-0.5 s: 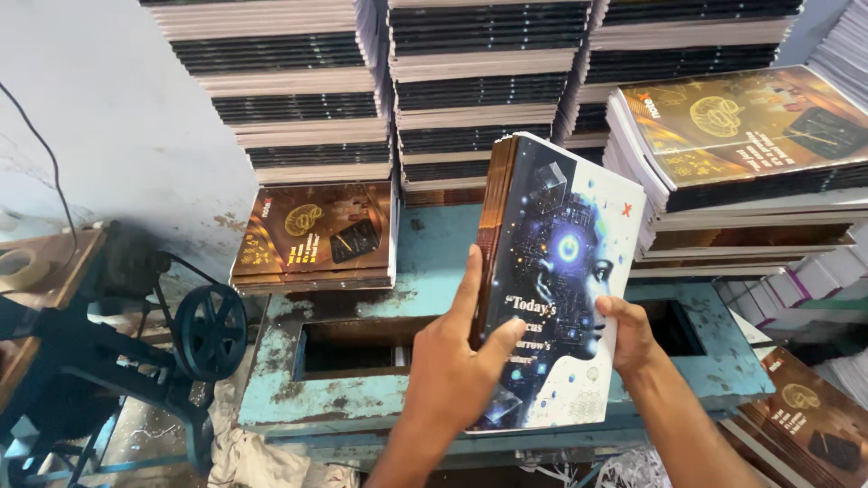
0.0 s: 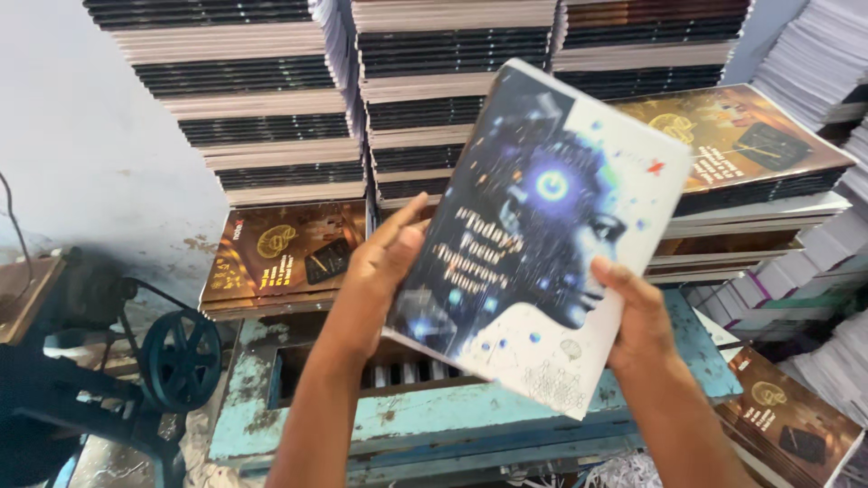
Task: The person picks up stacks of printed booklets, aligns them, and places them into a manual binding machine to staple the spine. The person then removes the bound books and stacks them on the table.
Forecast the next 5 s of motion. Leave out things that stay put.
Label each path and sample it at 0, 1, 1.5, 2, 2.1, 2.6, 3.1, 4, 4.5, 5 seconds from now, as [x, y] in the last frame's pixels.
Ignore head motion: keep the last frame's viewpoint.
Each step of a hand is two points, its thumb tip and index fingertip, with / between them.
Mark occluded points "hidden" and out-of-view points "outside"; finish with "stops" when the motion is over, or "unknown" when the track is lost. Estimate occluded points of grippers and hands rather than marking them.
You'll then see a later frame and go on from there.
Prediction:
stack of blue and white booklets: [540, 237] [734, 113] [717, 133] [718, 138] [717, 138] [716, 141] [720, 143] [582, 125] stops
left hand: [410, 233]/[420, 201] [494, 261]/[504, 254] [556, 244]/[560, 243] [646, 209]/[597, 190] [637, 187]/[592, 179] [606, 132]/[604, 130] [607, 126]/[610, 124] [546, 202]/[550, 203] [339, 262]/[349, 261] [199, 278]/[180, 291]
right hand: [604, 267]/[582, 243] [749, 108]/[738, 112] [744, 127]/[728, 131] [795, 149]/[747, 224] outside/[804, 214] outside/[809, 165] outside/[833, 165] [848, 230]/[832, 240] [472, 263]/[473, 270] [341, 264]/[365, 270]

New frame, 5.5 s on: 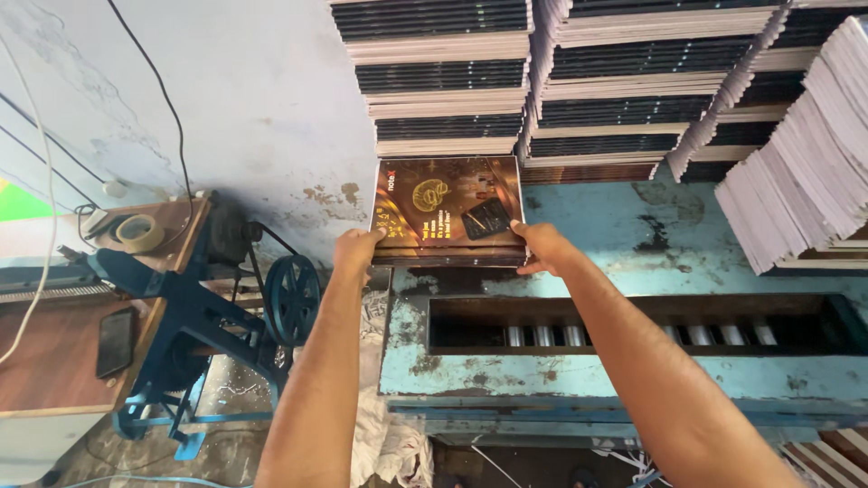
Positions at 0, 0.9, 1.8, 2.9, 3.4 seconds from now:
stack of brown and gold booklets: [449, 209] [522, 250] [625, 243] [631, 238] [640, 245]
left hand: [384, 230]/[375, 246] [464, 263]/[464, 269] [563, 262]/[543, 215] [621, 232]/[623, 171] [616, 225]/[621, 206]
right hand: [515, 221]/[516, 234] [600, 255]/[590, 256] [698, 251]/[696, 231] [698, 248]/[695, 234] [733, 242]/[719, 180]

